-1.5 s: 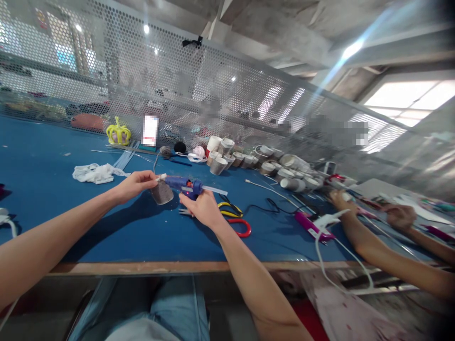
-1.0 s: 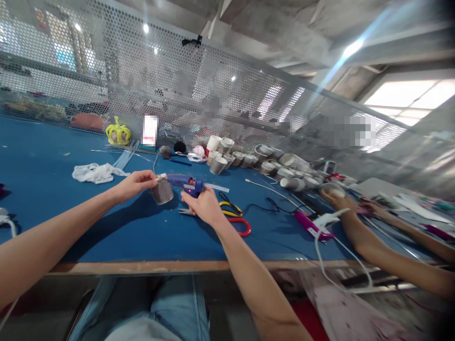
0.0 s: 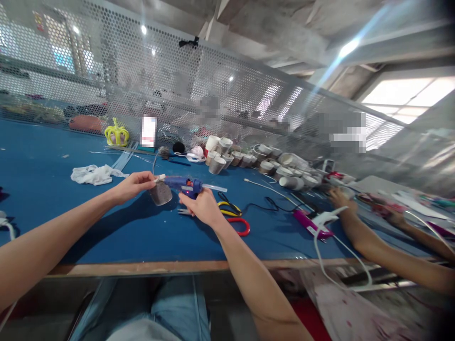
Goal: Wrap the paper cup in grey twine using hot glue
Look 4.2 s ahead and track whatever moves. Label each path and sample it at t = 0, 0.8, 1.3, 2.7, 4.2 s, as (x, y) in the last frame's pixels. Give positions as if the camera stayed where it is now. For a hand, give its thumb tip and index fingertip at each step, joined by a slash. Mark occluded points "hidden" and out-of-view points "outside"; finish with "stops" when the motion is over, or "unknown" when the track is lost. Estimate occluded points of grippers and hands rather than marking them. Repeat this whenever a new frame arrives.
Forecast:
grey twine strand: (154, 165) (154, 165) (154, 165) (154, 165) (168, 180)
left hand: (157, 183)/(153, 187) (157, 184)/(152, 188) (157, 184)/(152, 188) (157, 185)/(153, 189) (160, 192)/(156, 196)
right hand: (181, 194)/(186, 205) (185, 191)/(186, 202) (185, 191)/(187, 201) (185, 192)/(187, 202) (170, 172)/(172, 185)

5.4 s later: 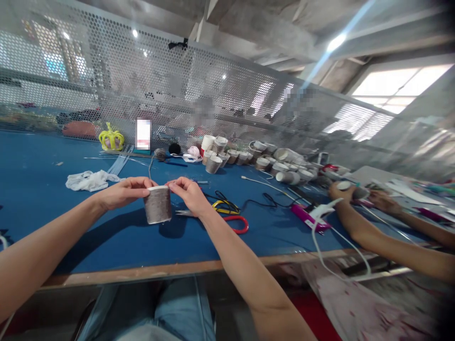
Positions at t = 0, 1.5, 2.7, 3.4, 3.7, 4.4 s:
twine-wrapped paper cup: (158, 206) (152, 208) (155, 198) (159, 186) (159, 200) (154, 187)
blue hot glue gun: (195, 184) (195, 184) hidden (187, 184) (188, 184) (183, 177)
grey twine strand: (166, 185) (154, 184) (168, 181) (157, 167) stops
left hand: (152, 191)/(151, 195) (158, 196)/(153, 200) (155, 187)/(152, 190) (151, 181)/(150, 184) (157, 193)/(154, 196) (149, 182)/(145, 186)
right hand: (169, 185)/(172, 189) (163, 191)/(169, 194) (179, 178)/(181, 182) (194, 184)/(198, 186) (193, 190)/(194, 187) (178, 188)/(178, 193)

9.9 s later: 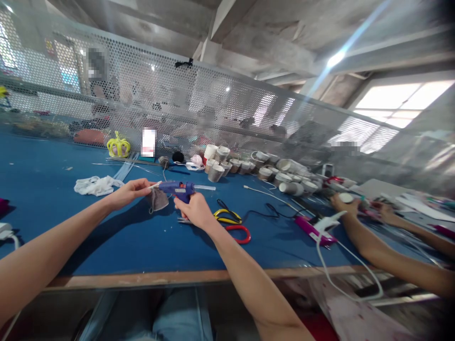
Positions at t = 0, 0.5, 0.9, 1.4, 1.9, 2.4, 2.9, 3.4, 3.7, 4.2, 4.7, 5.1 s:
twine-wrapped paper cup: (159, 198) (159, 199) (159, 197) (158, 196) (161, 192) (162, 178) (166, 179) (164, 194) (168, 204) (168, 210) (165, 213) (161, 216)
blue hot glue gun: (180, 189) (180, 189) (187, 185) (199, 182) (189, 190) (195, 191) stops
grey twine strand: (164, 174) (164, 174) (164, 174) (164, 174) (164, 174) (169, 185) (173, 195) (179, 184) (182, 187) (183, 188) (181, 181) (179, 183)
left hand: (153, 190)/(148, 194) (153, 190)/(148, 194) (153, 191)/(148, 194) (153, 189)/(149, 194) (154, 187)/(152, 191) (152, 179)/(152, 180) (153, 181)/(153, 182) (159, 191)/(157, 194) (161, 197)/(162, 202) (160, 199)/(158, 203) (154, 199)/(152, 202) (153, 200)/(152, 203)
right hand: (176, 200)/(178, 208) (177, 200)/(179, 208) (182, 196)/(184, 203) (195, 186)/(197, 192) (192, 187)/(196, 193) (158, 199)/(154, 200) (172, 191)/(173, 192) (200, 173)/(199, 179) (200, 174)/(200, 179) (190, 178)/(193, 184) (179, 187)/(176, 194) (175, 201)/(176, 202)

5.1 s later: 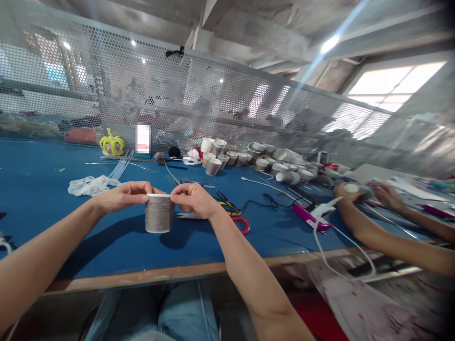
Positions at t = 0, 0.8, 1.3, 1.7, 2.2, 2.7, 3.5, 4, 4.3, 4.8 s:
twine-wrapped paper cup: (159, 213) (157, 216) (157, 216) (157, 216) (157, 217) (157, 217) (156, 217) (155, 217) (162, 210) (162, 204)
grey twine strand: (175, 179) (169, 186) (169, 185) (169, 184) (170, 184) (169, 184) (176, 191) (163, 178) (168, 183) (157, 170)
left hand: (150, 198)/(148, 200) (160, 207)/(156, 208) (160, 204)/(159, 206) (161, 204)/(158, 207) (161, 205)/(158, 207) (161, 204)/(158, 208) (157, 208)/(153, 211) (160, 208)/(156, 212) (160, 199)/(156, 201) (160, 195)/(156, 199)
right hand: (172, 197)/(173, 198) (164, 203)/(164, 206) (163, 202)/(163, 207) (165, 204)/(165, 203) (166, 205)/(165, 207) (164, 206)/(164, 209) (184, 172)/(183, 175) (163, 148)/(159, 149) (163, 166)/(163, 171) (196, 192)/(204, 193)

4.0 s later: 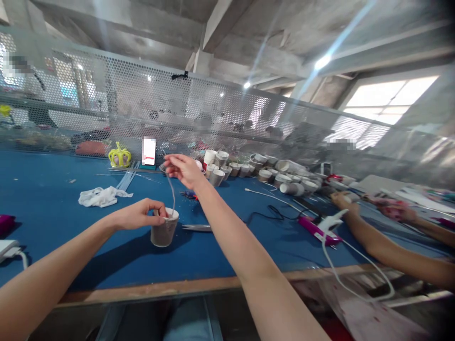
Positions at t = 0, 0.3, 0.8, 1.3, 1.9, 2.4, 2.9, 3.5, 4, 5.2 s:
twine-wrapped paper cup: (164, 228) (170, 221) (169, 216) (169, 214) (165, 207) stops
blue hot glue gun: (192, 196) (192, 196) (197, 198) (212, 182) (191, 203) (190, 204) (189, 205) (190, 204) stops
grey twine strand: (172, 190) (176, 195) (165, 183) stops
left hand: (168, 220)/(164, 224) (168, 210)/(164, 213) (168, 206)/(163, 210) (167, 204)/(162, 209) (162, 200)/(158, 204) stops
right hand: (170, 161)/(167, 162) (169, 178)/(170, 183) (201, 204)/(208, 205) (202, 194)/(203, 194) (185, 211)/(189, 220) (184, 212)/(186, 221) (183, 213)/(184, 219) (183, 212)/(184, 216) (186, 210)/(186, 218) (185, 209)/(189, 220)

